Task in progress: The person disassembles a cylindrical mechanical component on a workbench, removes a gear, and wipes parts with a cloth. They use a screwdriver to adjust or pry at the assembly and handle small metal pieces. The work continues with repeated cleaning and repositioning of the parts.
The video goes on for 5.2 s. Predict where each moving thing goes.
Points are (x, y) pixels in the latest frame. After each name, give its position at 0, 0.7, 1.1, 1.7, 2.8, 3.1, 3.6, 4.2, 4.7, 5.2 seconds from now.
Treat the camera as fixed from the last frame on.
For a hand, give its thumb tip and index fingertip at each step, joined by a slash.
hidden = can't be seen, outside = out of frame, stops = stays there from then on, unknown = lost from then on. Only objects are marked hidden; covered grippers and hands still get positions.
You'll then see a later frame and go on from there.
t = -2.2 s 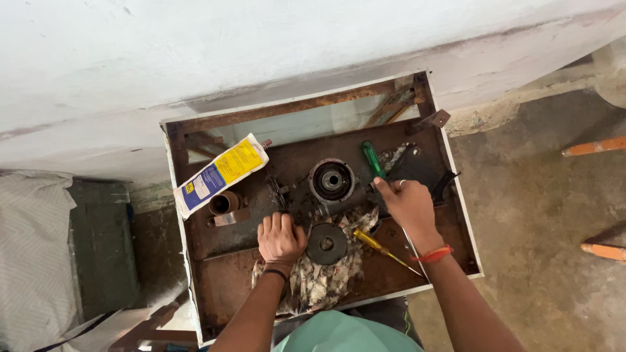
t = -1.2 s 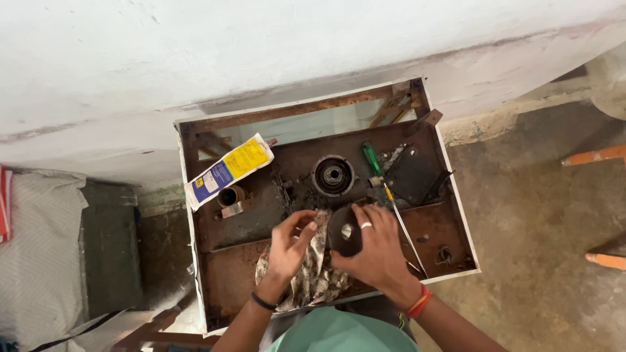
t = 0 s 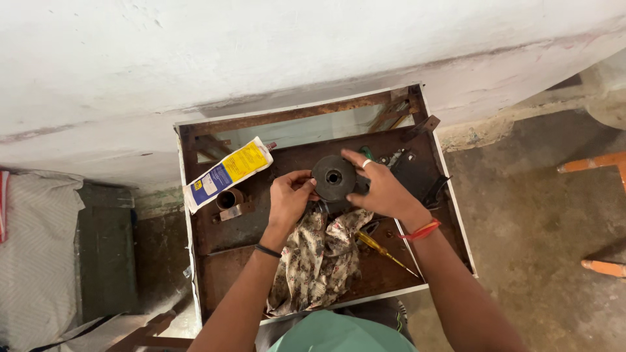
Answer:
left hand: (314, 179)/(313, 172) (314, 178)/(310, 171) (313, 180)/(309, 170) (315, 183)/(310, 174) (315, 185)/(310, 179) (314, 186)/(308, 178) (312, 189)/(307, 184) (318, 248)/(313, 240) stops
right hand: (348, 200)/(344, 151) (352, 171)/(352, 163) (352, 173)/(354, 166) (352, 171)/(353, 162) (354, 177)/(355, 172) (353, 173)/(352, 164) (342, 191)/(343, 164) (320, 200)/(340, 159) (319, 200)/(342, 160) (331, 202)/(349, 164)

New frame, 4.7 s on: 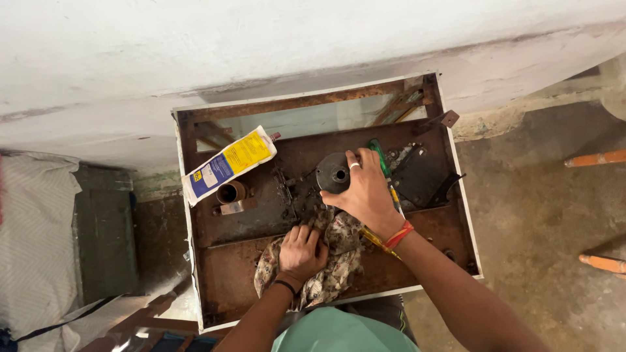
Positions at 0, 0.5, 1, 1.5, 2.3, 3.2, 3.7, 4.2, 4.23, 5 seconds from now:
stained patterned rag: (327, 266) (327, 266) (325, 273) (314, 280) (316, 284) (330, 275) (327, 281) (302, 258) (297, 255) (349, 257)
left hand: (321, 242)/(317, 233) (321, 243)/(317, 232) (319, 245)/(322, 237) (301, 220)/(317, 222) (351, 252)/(341, 215) (359, 281)/(355, 234) (319, 226)/(321, 223) (274, 197)/(294, 195) (269, 195)/(290, 192) (300, 209)/(307, 175)
right hand: (325, 194)/(351, 153) (337, 198)/(358, 158) (356, 240)/(353, 231) (322, 250)/(314, 233) (349, 217)/(339, 215) (357, 206)/(336, 215) (349, 233)/(312, 233) (390, 223)/(328, 234) (401, 218)/(339, 225) (399, 241)/(392, 192)

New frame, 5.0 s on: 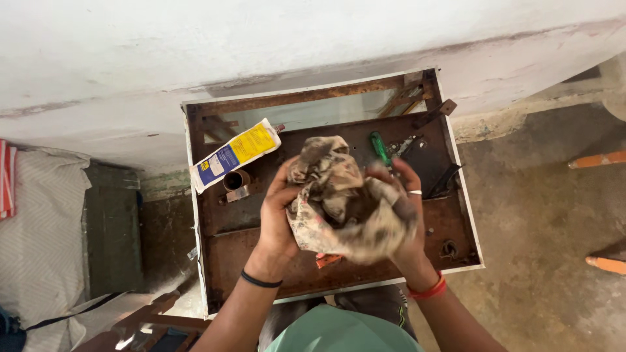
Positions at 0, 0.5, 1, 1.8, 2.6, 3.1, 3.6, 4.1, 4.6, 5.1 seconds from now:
stained patterned rag: (344, 201) (419, 169) (341, 191) (346, 171) (230, 199) (218, 247) (228, 242) (207, 239) (143, 233) (201, 219)
small yellow screwdriver: (396, 242) (396, 242) (396, 242) (396, 242) (396, 242) (384, 239) (444, 203) (474, 197) (410, 242) (389, 236)
left hand: (302, 187)/(308, 156) (250, 158)/(325, 140) (291, 161)/(363, 168) (309, 162)/(354, 158) (194, 193)/(208, 173) (202, 255)/(209, 256) (222, 235)/(212, 236) (178, 229)/(183, 222) (97, 239)/(107, 246) (171, 214)/(176, 213)
right hand: (395, 214)/(389, 172) (436, 164)/(475, 156) (341, 205)/(362, 175) (355, 168)/(372, 164) (361, 182)/(367, 161) (374, 242)/(372, 229) (438, 193)/(435, 184) (446, 191)/(454, 194) (369, 237)/(370, 223) (353, 241)/(344, 221)

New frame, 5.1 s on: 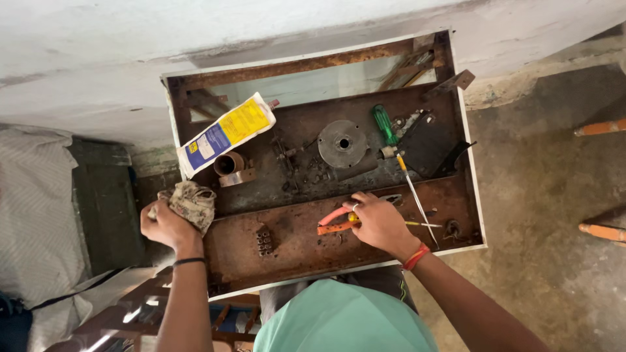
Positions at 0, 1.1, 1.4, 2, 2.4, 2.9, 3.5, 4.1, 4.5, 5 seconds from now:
stained patterned rag: (192, 205) (196, 203) (197, 200) (199, 199) (200, 200) stops
small yellow screwdriver: (393, 221) (303, 259) (388, 213) (415, 246) (407, 226) (370, 239) (465, 219) (377, 236) (370, 239) (358, 244)
orange-handled pliers: (344, 218) (344, 218) (344, 218) (344, 218) (353, 223) (317, 250) stops
left hand: (158, 202)/(164, 200) (166, 196)/(163, 201) (169, 195)/(164, 200) (173, 195)/(167, 202) (170, 193)/(167, 203) (170, 195)/(167, 204) (169, 196)/(166, 204) (171, 197)/(167, 207) stops
right hand: (354, 225)/(344, 204) (280, 281)/(279, 278) (354, 227)/(345, 219) (371, 253)/(375, 246) (364, 225)/(359, 205) (327, 253)/(328, 242) (402, 210)/(423, 202) (331, 237)/(338, 229) (310, 212)/(308, 190) (309, 205)/(311, 205)

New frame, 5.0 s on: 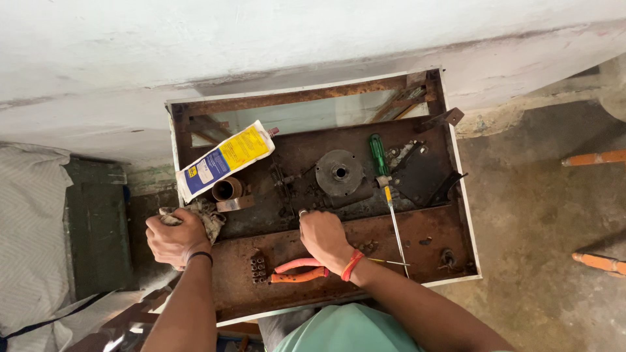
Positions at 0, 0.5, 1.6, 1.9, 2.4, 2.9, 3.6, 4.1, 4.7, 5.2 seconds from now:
right hand: (306, 223)/(308, 223) (301, 219)/(310, 225) (347, 196)/(345, 189) (355, 190)/(352, 181) (350, 200)/(347, 193) (344, 200)/(344, 194) (342, 200)/(346, 195) (345, 201)/(348, 195) stops

